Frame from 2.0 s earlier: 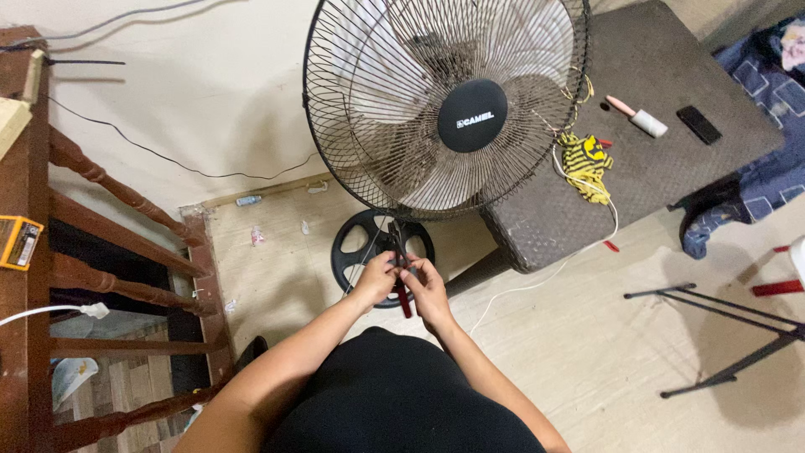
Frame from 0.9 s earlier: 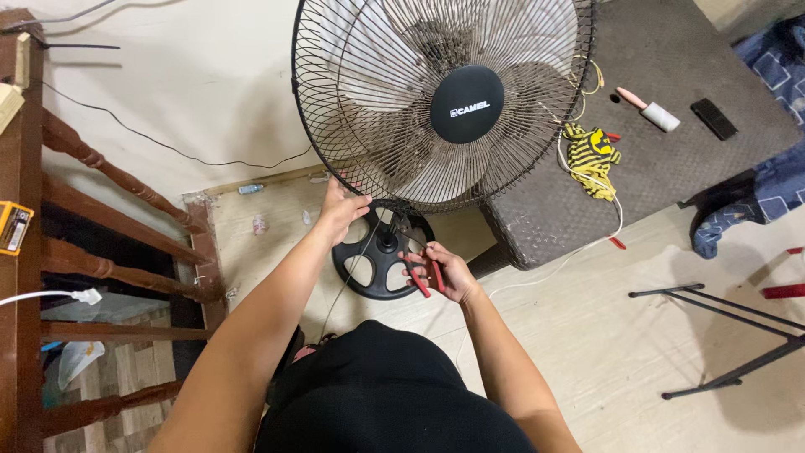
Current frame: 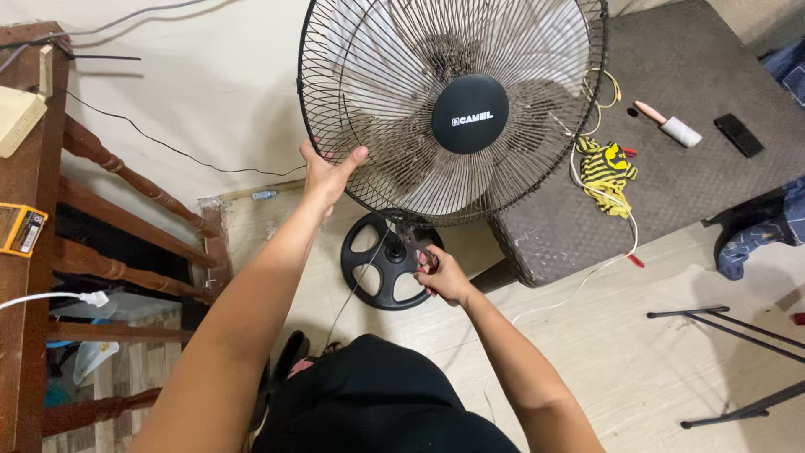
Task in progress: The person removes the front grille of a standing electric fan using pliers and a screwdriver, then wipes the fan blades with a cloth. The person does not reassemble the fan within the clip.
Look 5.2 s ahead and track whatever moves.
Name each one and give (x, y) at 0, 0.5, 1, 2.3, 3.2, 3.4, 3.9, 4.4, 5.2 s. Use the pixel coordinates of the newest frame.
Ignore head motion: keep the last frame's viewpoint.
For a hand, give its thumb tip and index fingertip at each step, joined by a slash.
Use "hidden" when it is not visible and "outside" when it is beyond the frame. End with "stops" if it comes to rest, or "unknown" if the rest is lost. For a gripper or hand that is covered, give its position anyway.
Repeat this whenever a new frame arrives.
red-handled pliers: (420, 254) (332, 297) (387, 278) (339, 179) (335, 172) (334, 172) (333, 174) (335, 171) (331, 240)
front fan grille with black badge: (464, 104) (484, 103) (487, 105) (507, 92) (502, 94) (503, 95) (507, 100) (508, 100) (491, 105)
black standing electric fan: (447, 96) (460, 93) (460, 94) (471, 86) (465, 88) stops
left hand: (366, 152)/(322, 135) (391, 166)/(333, 151) (357, 158)/(338, 151) (375, 184)/(377, 157) (381, 206)/(381, 162) (382, 206)/(381, 162) (383, 203)/(384, 163) (384, 199)/(394, 179) (367, 199)/(365, 152)
right hand: (413, 276)/(419, 264) (336, 310)/(330, 296) (382, 283)/(383, 279) (325, 192)/(333, 197) (321, 199)/(334, 197) (317, 199)/(336, 193) (315, 201)/(335, 194) (323, 199)/(340, 191) (335, 233)/(324, 232)

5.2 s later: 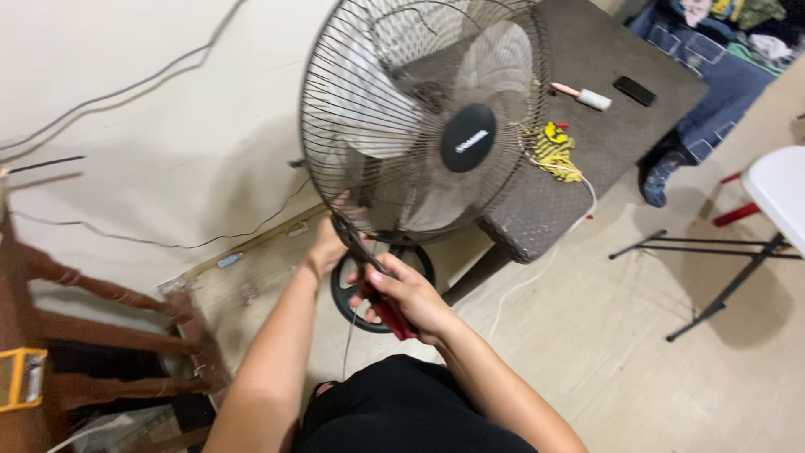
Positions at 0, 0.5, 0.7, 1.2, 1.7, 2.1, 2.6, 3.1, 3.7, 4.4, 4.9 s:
red-handled pliers: (371, 277) (532, 258) (530, 238) (537, 203) (532, 200) (532, 200) (528, 199) (521, 209) (507, 238) (557, 211) (550, 124)
front fan grille with black badge: (453, 123) (371, 143) (348, 145) (354, 138) (361, 135) (371, 132) (371, 131) (371, 126) (362, 127) (355, 127) (357, 135)
black standing electric fan: (428, 120) (379, 131) (362, 136) (373, 130) (376, 128) (384, 127) (384, 126) (385, 122) (379, 122) (379, 120) (391, 128)
left hand: (364, 234)/(349, 193) (289, 214)/(294, 223) (287, 243)/(296, 252) (374, 245)/(386, 241) (374, 245)/(388, 243) (378, 229)/(378, 237) (379, 227)/(381, 232) (384, 219)/(386, 224) (374, 222)/(379, 230) (360, 225)/(364, 229) (376, 243)/(399, 246)
right hand: (374, 269)/(361, 272) (537, 259)/(526, 259) (535, 253)/(534, 243) (552, 220)/(543, 210) (554, 209)/(544, 206) (557, 203)/(541, 202) (554, 198)/(540, 199) (545, 214)/(530, 209) (510, 262)/(522, 234) (564, 215)/(565, 221) (553, 139)/(550, 136)

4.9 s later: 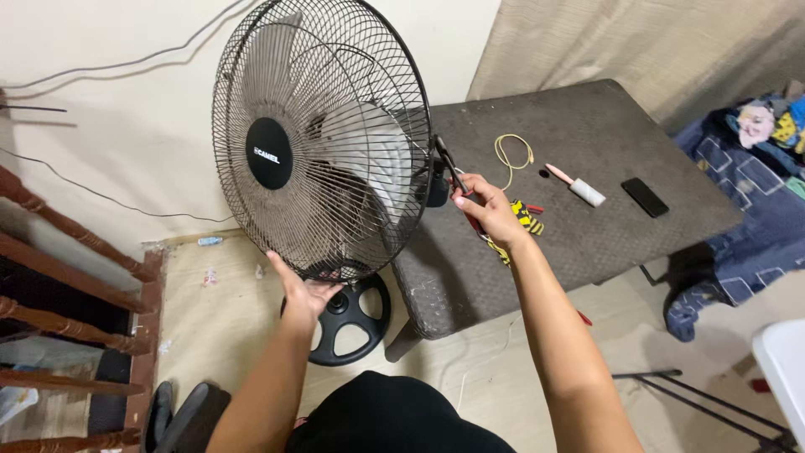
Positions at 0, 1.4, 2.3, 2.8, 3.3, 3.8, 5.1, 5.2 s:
red-handled pliers: (458, 184) (432, 186) (464, 202) (467, 286) hidden hidden hidden hidden
front fan grille with black badge: (289, 146) (295, 146) (303, 146) (330, 159) (348, 163) (335, 162) (348, 180) (350, 174)
black standing electric fan: (330, 148) (335, 155) (343, 155) (353, 158) (358, 159) (350, 161) (343, 156) (346, 153)
left hand: (267, 253)/(311, 266) (264, 235)/(293, 236) (267, 242)/(288, 247) (312, 268)/(336, 271) (364, 265)/(357, 280) (222, 149)/(195, 162) (195, 129)/(210, 137) (194, 130)/(207, 131)
right hand: (456, 201)/(456, 197) (425, 210)/(423, 194) (466, 214)/(474, 190) (458, 300)/(479, 284) (479, 209)/(478, 203) (479, 187)/(468, 192) (490, 215)/(490, 201) (494, 202)/(488, 193)

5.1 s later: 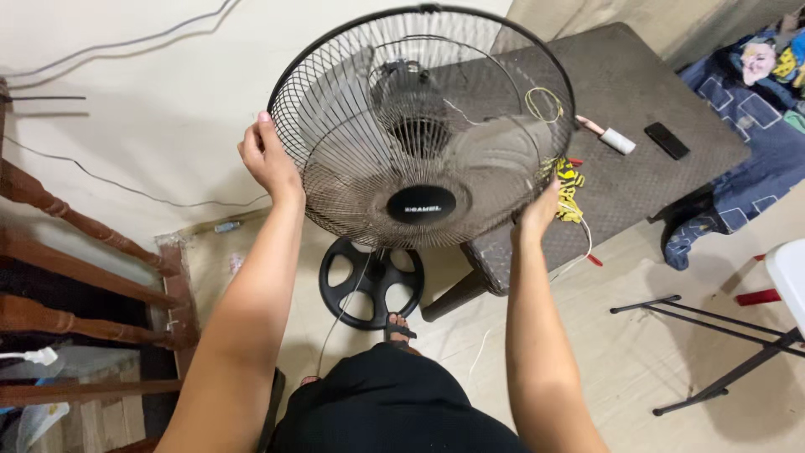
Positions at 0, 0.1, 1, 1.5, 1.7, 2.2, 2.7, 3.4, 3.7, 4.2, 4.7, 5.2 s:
red-handled pliers: hidden hidden hidden (511, 238) (511, 238) (511, 238) (511, 238) (511, 238) (511, 238) (511, 238) (512, 235) (528, 246)
front fan grille with black badge: (419, 161) (420, 154) (425, 133) (469, 280) (507, 331) (516, 320) (609, 287) (573, 173) (570, 164) stops
left hand: (262, 119)/(273, 125) (263, 119)/(268, 118) (250, 87)/(232, 70) (284, 231)/(298, 231) (329, 248)/(330, 237) (385, 261)/(380, 230) (498, 236)/(490, 215) (498, 229)/(492, 222) (490, 227)/(485, 220) (480, 240)/(475, 236) (445, 295)/(441, 289) (318, 226)/(277, 226)
right hand: (557, 184)/(550, 170) (557, 171)/(544, 162) (594, 170)/(572, 156) (613, 307)/(601, 285) (675, 329)/(665, 314) (671, 378)/(646, 348) (732, 405)/(662, 368) (569, 234)/(569, 233) (578, 203)/(559, 202) (514, 242)/(532, 226) (510, 258)/(512, 247) (495, 252)/(502, 236)

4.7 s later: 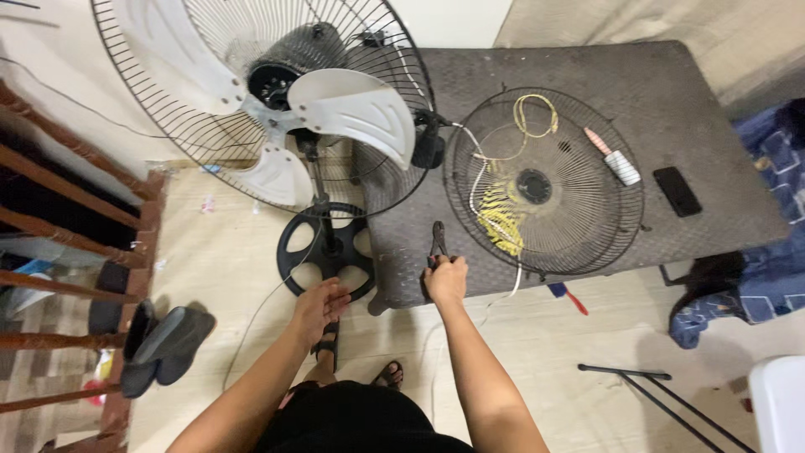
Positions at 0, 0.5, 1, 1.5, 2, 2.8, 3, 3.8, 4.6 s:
red-handled pliers: (438, 247) (437, 266) stops
front fan grille with black badge: (541, 184) (541, 184) (541, 184) (541, 184) (541, 184) (556, 165) (557, 150) (578, 130) (578, 130)
black standing electric fan: (277, 106) (277, 106) (293, 104) (253, 94) (244, 79) (259, 98) stops
red-handled screwdriver: (525, 180) (525, 180) (525, 180) (525, 180) (525, 180) (525, 180) (527, 182) (533, 188) (518, 207)
left hand: (330, 285)/(337, 278) (220, 176)/(175, 164) (192, 108)/(201, 110) (200, 198)/(195, 153) (180, 173)/(168, 148) (357, 240)/(360, 234) (372, 247)/(372, 241) (338, 265)/(338, 257) (314, 218)/(311, 210)
right hand: (426, 271)/(436, 260) (395, 258)/(413, 244) (323, 256)/(336, 246) (309, 251)/(321, 243) (351, 254)/(361, 246) (550, 237)/(549, 231) (560, 213)/(554, 217) (516, 208)/(525, 193) (506, 216)/(519, 213)

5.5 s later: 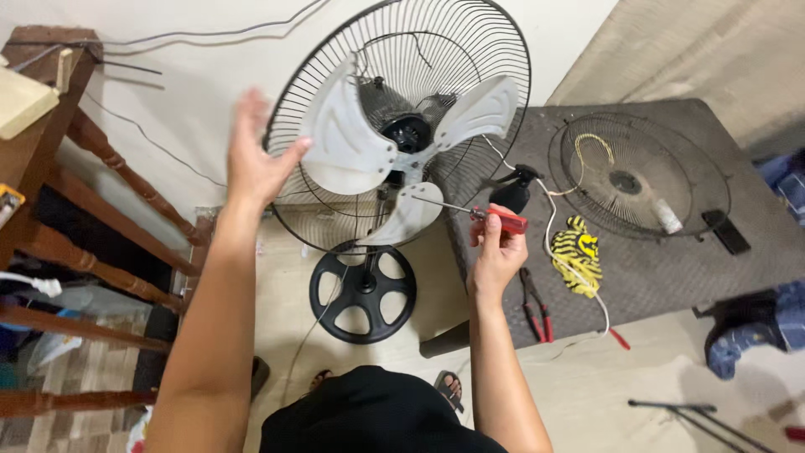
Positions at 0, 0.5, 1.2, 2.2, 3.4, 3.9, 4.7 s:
black standing electric fan: (402, 148) (381, 153) (389, 185) (409, 183) (420, 212) (419, 200) (426, 168)
red-handled screwdriver: (484, 216) (459, 204) (461, 174) (479, 153) (493, 201) (485, 166) (497, 156)
left hand: (310, 137)/(257, 84) (296, 161)/(282, 125) (265, 229)/(275, 180) (285, 162)/(300, 125) (289, 174)/(315, 138) (299, 160)/(323, 122) (326, 181)/(318, 163)
right hand: (493, 217)/(494, 208) (489, 214)/(494, 203) (481, 176)/(510, 150) (501, 149)/(515, 127) (507, 215)/(509, 196) (486, 159)/(514, 167) (490, 156)/(537, 121)

